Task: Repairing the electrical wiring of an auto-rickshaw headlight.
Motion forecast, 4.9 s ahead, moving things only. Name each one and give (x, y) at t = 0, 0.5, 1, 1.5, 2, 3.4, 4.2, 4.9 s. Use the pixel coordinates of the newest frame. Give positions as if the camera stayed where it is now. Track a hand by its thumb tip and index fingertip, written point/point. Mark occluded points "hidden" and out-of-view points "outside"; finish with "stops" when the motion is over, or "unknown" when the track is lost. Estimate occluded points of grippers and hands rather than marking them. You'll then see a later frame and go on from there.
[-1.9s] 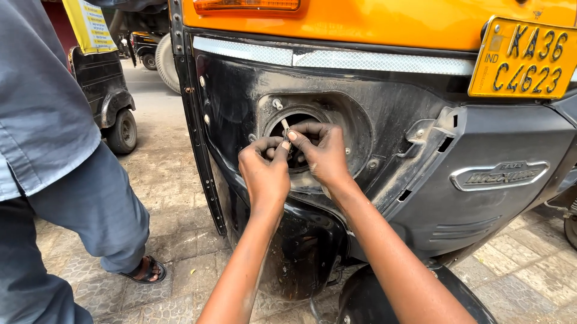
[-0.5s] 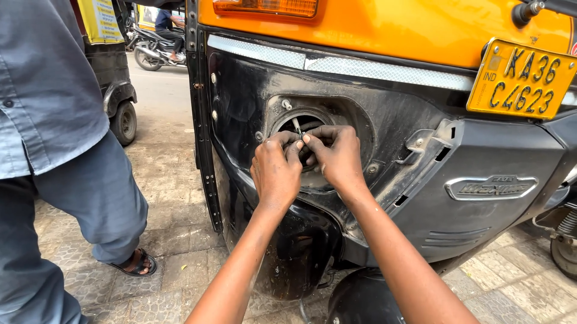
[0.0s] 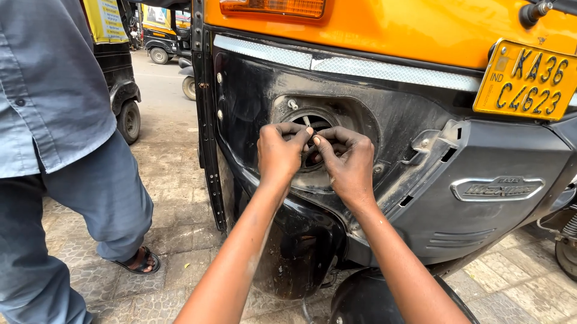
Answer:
headlight wire bundle with pale sleeve and terminals: (309, 127) (309, 125) (303, 128) (306, 131) (305, 134) (301, 137) stops
left hand: (308, 128)/(305, 131) (306, 125)/(309, 132) (304, 142)/(301, 140) (301, 140)/(298, 141) (298, 141)/(296, 143) (291, 137)/(293, 131) (295, 140)/(292, 140) (297, 145)/(292, 155)
right hand: (315, 139)/(313, 136) (311, 146)/(310, 137) (304, 131)/(299, 132) (307, 130)/(298, 139) (301, 142)/(296, 140) (302, 143)/(293, 145) (294, 136)/(290, 139) (296, 137)/(292, 145)

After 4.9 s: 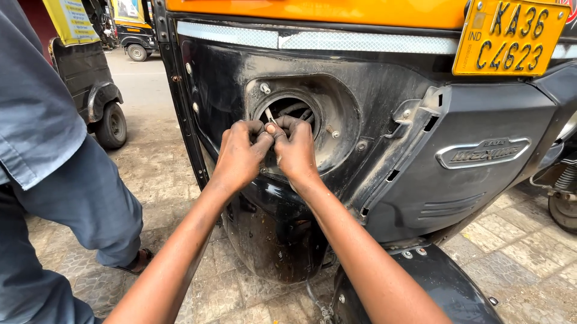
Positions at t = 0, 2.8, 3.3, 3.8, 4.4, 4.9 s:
right hand: (268, 125)/(265, 133) (277, 121)/(283, 121) (282, 120)/(289, 124) (279, 119)/(279, 114) (275, 124)/(275, 120) (273, 125)/(272, 119)

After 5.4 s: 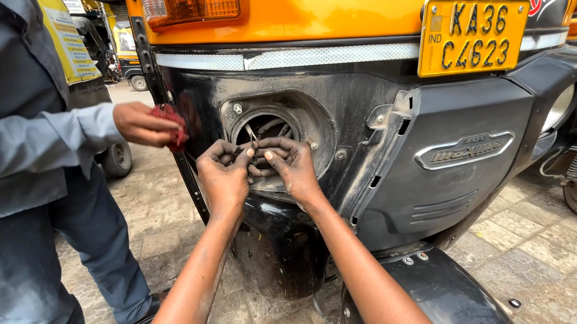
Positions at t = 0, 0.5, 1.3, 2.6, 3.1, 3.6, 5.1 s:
headlight wire bundle with pale sleeve and terminals: (253, 141) (250, 142) (240, 167) stops
small black plastic connector: hidden hidden (251, 319) outside outside outside outside
left hand: (251, 149)/(248, 156) (247, 152)/(244, 162) (247, 322)/(247, 309) outside outside outside outside
right hand: (264, 152)/(256, 145) (264, 158)/(257, 146) (264, 314)/(263, 297) outside outside outside outside

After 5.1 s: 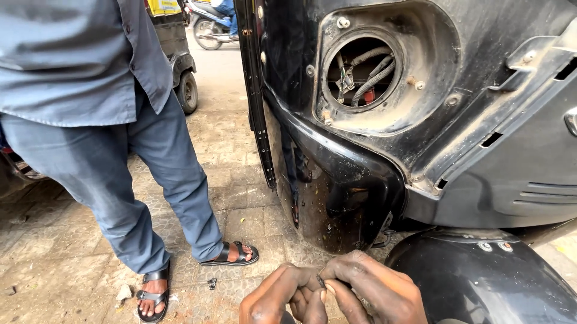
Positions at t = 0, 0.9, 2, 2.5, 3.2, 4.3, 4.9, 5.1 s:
small black plastic connector: (321, 282) hidden hidden hidden (324, 287) (329, 273) (331, 280) (329, 283)
left hand: (318, 289)/(318, 284) (317, 301)/(308, 306) (324, 293)/(312, 300) (322, 294)/(309, 298) (321, 291)/(316, 294) (324, 286)/(321, 287) (323, 287)/(324, 281) (328, 294)/(330, 286)
right hand: (330, 281)/(330, 270) (325, 300)/(326, 293) (331, 286)/(331, 287) (320, 291)/(319, 288) (337, 284)/(327, 277) (341, 276)/(337, 263) (337, 285)/(344, 287) (341, 286)/(354, 293)

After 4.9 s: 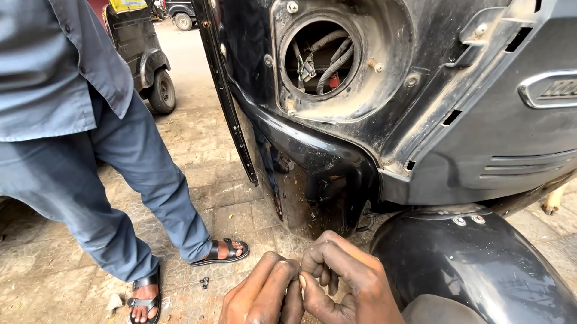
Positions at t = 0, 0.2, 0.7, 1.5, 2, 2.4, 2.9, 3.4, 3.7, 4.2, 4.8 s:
small black plastic connector: (298, 270) (298, 273) (296, 278) (318, 282) (311, 264) (317, 225) (326, 170) (334, 135) (339, 113) (349, 74) (336, 81)
left hand: (293, 277)/(292, 271) (298, 284)/(298, 276) (290, 288)/(289, 286) (317, 294)/(311, 295) (308, 273)/(301, 266) (312, 279)/(310, 273) (326, 174)/(320, 169) (361, 69)/(340, 67) (360, 65)/(348, 69) (348, 69)/(347, 75) (331, 79)/(334, 87)
right hand: (303, 275)/(310, 276) (306, 276)/(321, 280) (311, 271)/(303, 258) (321, 288)/(324, 277) (318, 266)/(316, 269) (323, 272)/(321, 274) (331, 170)/(329, 176) (348, 79)/(346, 79) (359, 68)/(359, 69) (350, 69)/(348, 78) (341, 71)/(335, 81)

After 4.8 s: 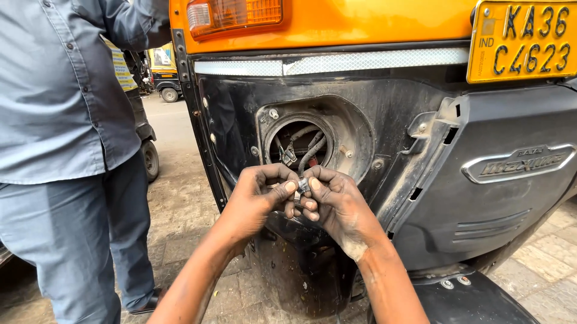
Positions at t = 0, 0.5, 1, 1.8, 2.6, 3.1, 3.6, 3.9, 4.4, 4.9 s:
headlight wire bundle with pale sleeve and terminals: (287, 154) (287, 154) (274, 158) (269, 150) (271, 151) (268, 156) (266, 152) (276, 154) (283, 156) (280, 151)
small black plastic connector: (303, 186) (292, 177) (300, 182) (298, 178) (294, 182) (286, 185) (296, 171) (287, 156) (287, 152) (284, 151)
left hand: (299, 185)/(302, 190) (289, 180)/(294, 179) (275, 165)/(265, 163) (268, 154)/(263, 157) (269, 152)/(255, 137) (272, 152)/(266, 154) (273, 154)/(273, 157) (282, 159)/(281, 161) (278, 161)/(279, 165) (278, 156)/(277, 158)
right hand: (306, 181)/(302, 186) (300, 179)/(296, 179) (307, 179)/(308, 179) (299, 183)/(300, 183) (297, 188)/(300, 188) (289, 188)/(294, 186) (295, 178)/(299, 181) (293, 154)/(295, 157) (287, 152)/(290, 153) (284, 152)/(288, 151)

